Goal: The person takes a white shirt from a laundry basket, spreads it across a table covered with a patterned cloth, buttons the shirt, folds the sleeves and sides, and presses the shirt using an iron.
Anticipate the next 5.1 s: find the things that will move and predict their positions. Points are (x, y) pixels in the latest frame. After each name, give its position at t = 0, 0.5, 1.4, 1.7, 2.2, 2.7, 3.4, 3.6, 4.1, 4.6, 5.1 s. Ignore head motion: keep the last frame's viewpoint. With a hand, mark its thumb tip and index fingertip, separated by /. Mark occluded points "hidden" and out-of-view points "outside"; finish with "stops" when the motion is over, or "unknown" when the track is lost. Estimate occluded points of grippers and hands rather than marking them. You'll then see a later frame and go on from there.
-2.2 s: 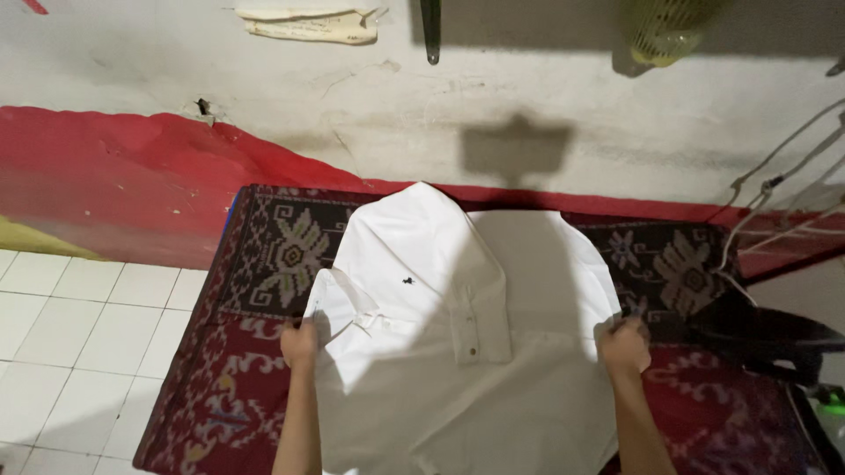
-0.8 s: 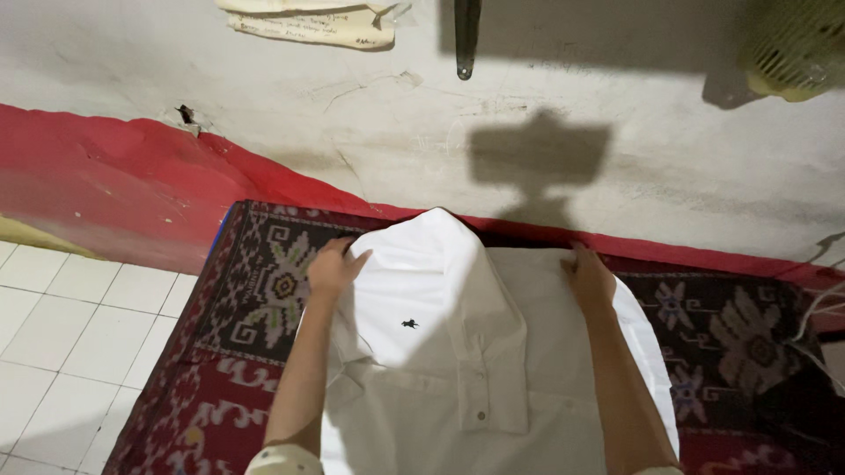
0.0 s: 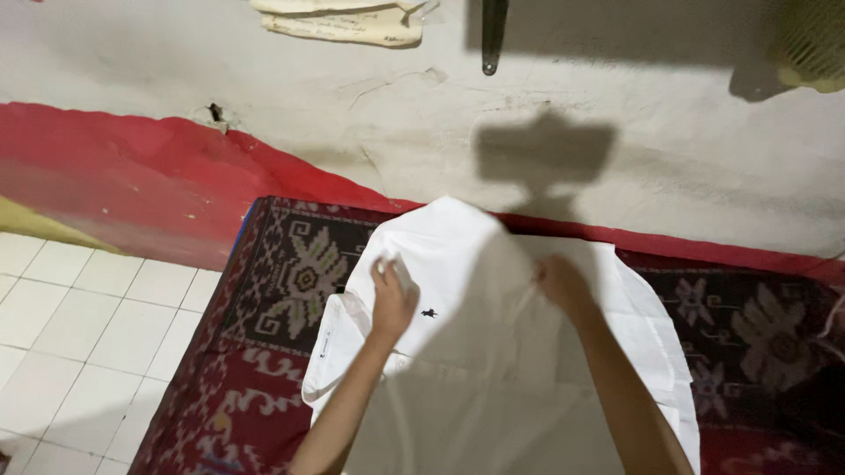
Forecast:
white button-up shirt: (502, 376) (499, 372) (497, 374) (499, 342) (509, 350) (504, 353) (501, 359) (502, 364) (500, 372) stops
left hand: (412, 290)/(392, 260) (441, 321)/(435, 293) (355, 268)/(352, 258) (367, 232)/(356, 224) (345, 387)/(312, 366) (345, 438)/(334, 430) outside outside/(352, 461) (406, 435)/(398, 400) (394, 422)/(379, 391) (501, 431)/(484, 395)
right hand: (533, 277)/(539, 276) (455, 325)/(460, 298) (631, 310)/(648, 307) (656, 278)/(659, 280) (675, 421)/(696, 422) outside outside (563, 465)/(578, 452) (498, 456)/(517, 418) (594, 452)/(620, 425) (677, 461)/(700, 430)

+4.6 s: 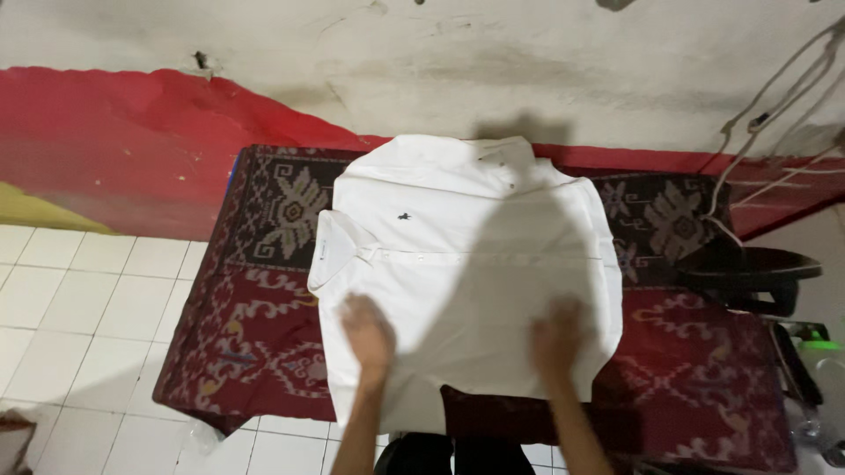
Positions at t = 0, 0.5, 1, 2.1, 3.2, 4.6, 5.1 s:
black corded iron: (746, 274) (746, 274) (724, 281) (497, 331) (459, 355) (521, 353) (544, 336)
left hand: (374, 317)/(359, 294) (462, 316)/(447, 290) (544, 347)/(533, 314) (349, 359)/(315, 367) (333, 364)/(332, 366) (336, 362)/(328, 362) (323, 352)/(320, 353)
right hand: (537, 324)/(555, 300) (601, 323)/(618, 298) (738, 298)/(774, 293) (477, 322)/(494, 315) (439, 354)/(456, 337) (509, 347)/(523, 330) (533, 333)/(545, 313)

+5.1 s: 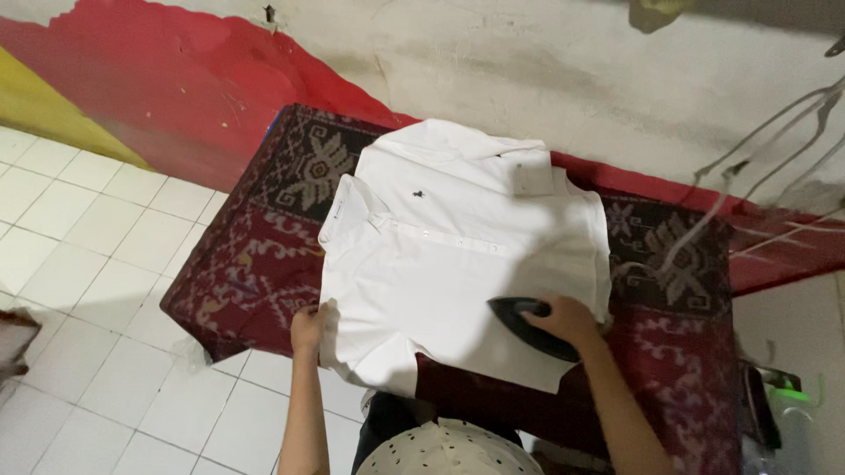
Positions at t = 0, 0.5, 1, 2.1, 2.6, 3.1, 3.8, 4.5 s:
black corded iron: (535, 326) (432, 266) (540, 287) (555, 312) (521, 285) (500, 303) (468, 307) (435, 273)
left hand: (325, 306)/(322, 309) (333, 285)/(323, 289) (335, 292)/(322, 296) (442, 303)/(427, 279) (423, 292)/(410, 276) (338, 286)/(308, 288) (326, 270)/(321, 276) (327, 276)/(326, 283)
right hand: (524, 318)/(539, 305) (410, 256)/(427, 249) (528, 274)/(547, 264) (543, 302)/(566, 293) (515, 261)/(530, 262) (488, 282)/(507, 271) (457, 289)/(480, 287) (432, 248)/(452, 253)

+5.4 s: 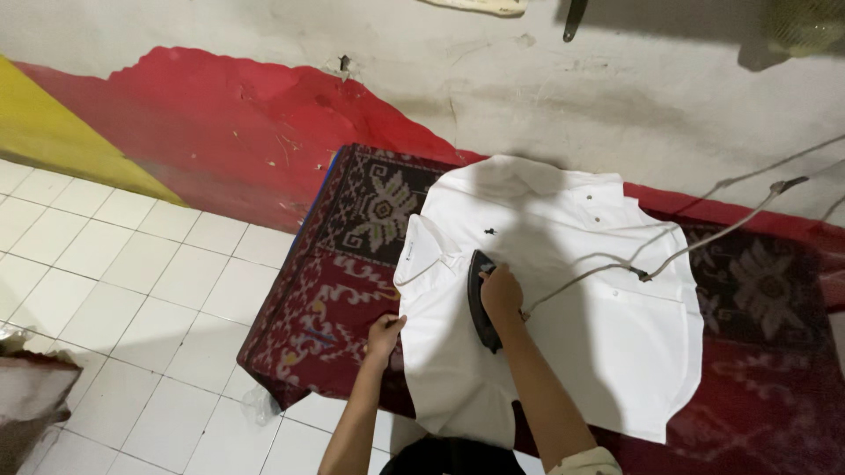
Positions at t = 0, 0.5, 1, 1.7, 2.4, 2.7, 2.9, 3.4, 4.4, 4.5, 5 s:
black corded iron: (486, 300) (493, 336) (461, 303) (462, 310) (518, 346) (440, 319) (435, 306) (502, 365) (466, 352) (454, 351) (412, 322)
left hand: (406, 319)/(404, 323) (424, 284)/(414, 272) (417, 281)/(414, 281) (417, 309)/(391, 300) (409, 348)/(408, 354) (411, 359)/(407, 368) (415, 374)/(410, 378) (408, 370)/(412, 370) (408, 385)/(412, 395) stops
right hand: (483, 273)/(500, 275) (482, 317)/(502, 312) (455, 279)/(470, 280) (456, 283)/(473, 283) (504, 332)/(524, 322) (429, 315)/(440, 299) (415, 305)/(432, 292) (488, 361)/(505, 347) (449, 349)/(459, 332) (436, 349)/(447, 331) (385, 317)/(398, 301)

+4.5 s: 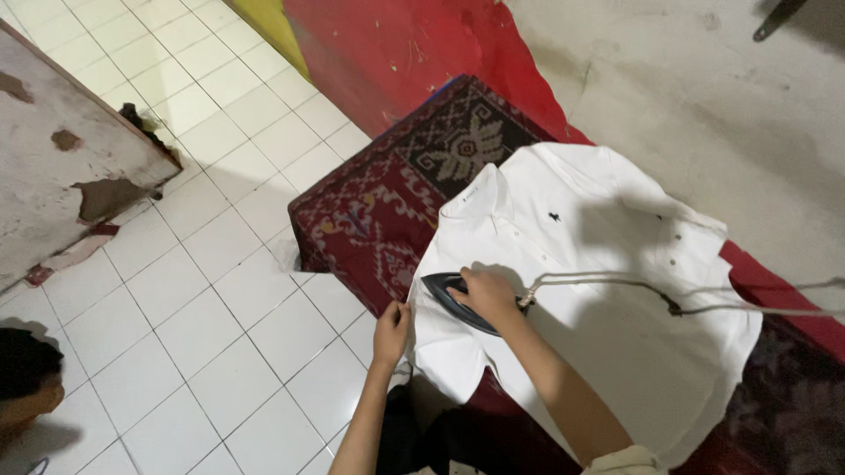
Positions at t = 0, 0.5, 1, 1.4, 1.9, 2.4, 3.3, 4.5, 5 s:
white button-up shirt: (578, 293) (578, 293) (578, 293) (578, 293) (578, 293) (578, 293) (578, 293) (582, 305) (571, 328)
black corded iron: (465, 301) (440, 259) (431, 280) (453, 260) (545, 331) (623, 398) outside outside outside
left hand: (407, 304)/(406, 316) (405, 311)/(405, 320) (396, 296)/(396, 301) (381, 285)/(382, 285) (460, 299)/(457, 287) (546, 360)/(544, 332) (586, 382)/(587, 358) (439, 291)/(430, 291) (405, 305)/(399, 310)
right hand: (450, 290)/(468, 280) (420, 241)/(439, 234) (414, 271)/(432, 259) (434, 246)/(456, 243) (542, 305)/(564, 317) (621, 369)/(643, 391) outside (638, 446)/(646, 454) outside

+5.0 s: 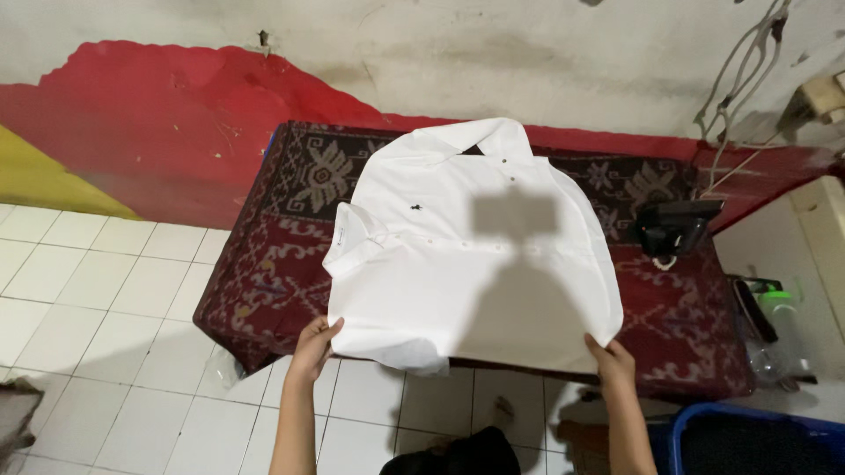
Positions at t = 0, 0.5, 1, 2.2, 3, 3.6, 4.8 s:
white button-up shirt: (469, 251) (464, 283) (466, 282) (464, 292) (463, 289) (467, 282) (466, 278)
black corded iron: (676, 227) (676, 227) (676, 227) (676, 227) (676, 227) (676, 227) (659, 207)
left hand: (341, 319)/(339, 326) (330, 348)/(333, 347) (328, 324)/(324, 329) (400, 226)/(392, 210) (382, 193)/(373, 191) (440, 208)/(441, 202) (463, 250)/(452, 234)
right hand: (586, 336)/(589, 337) (589, 374)/(593, 373) (601, 351)/(606, 354) (551, 217)/(565, 211) (452, 202)/(451, 191) (519, 207)/(524, 193) (658, 226)/(665, 236)

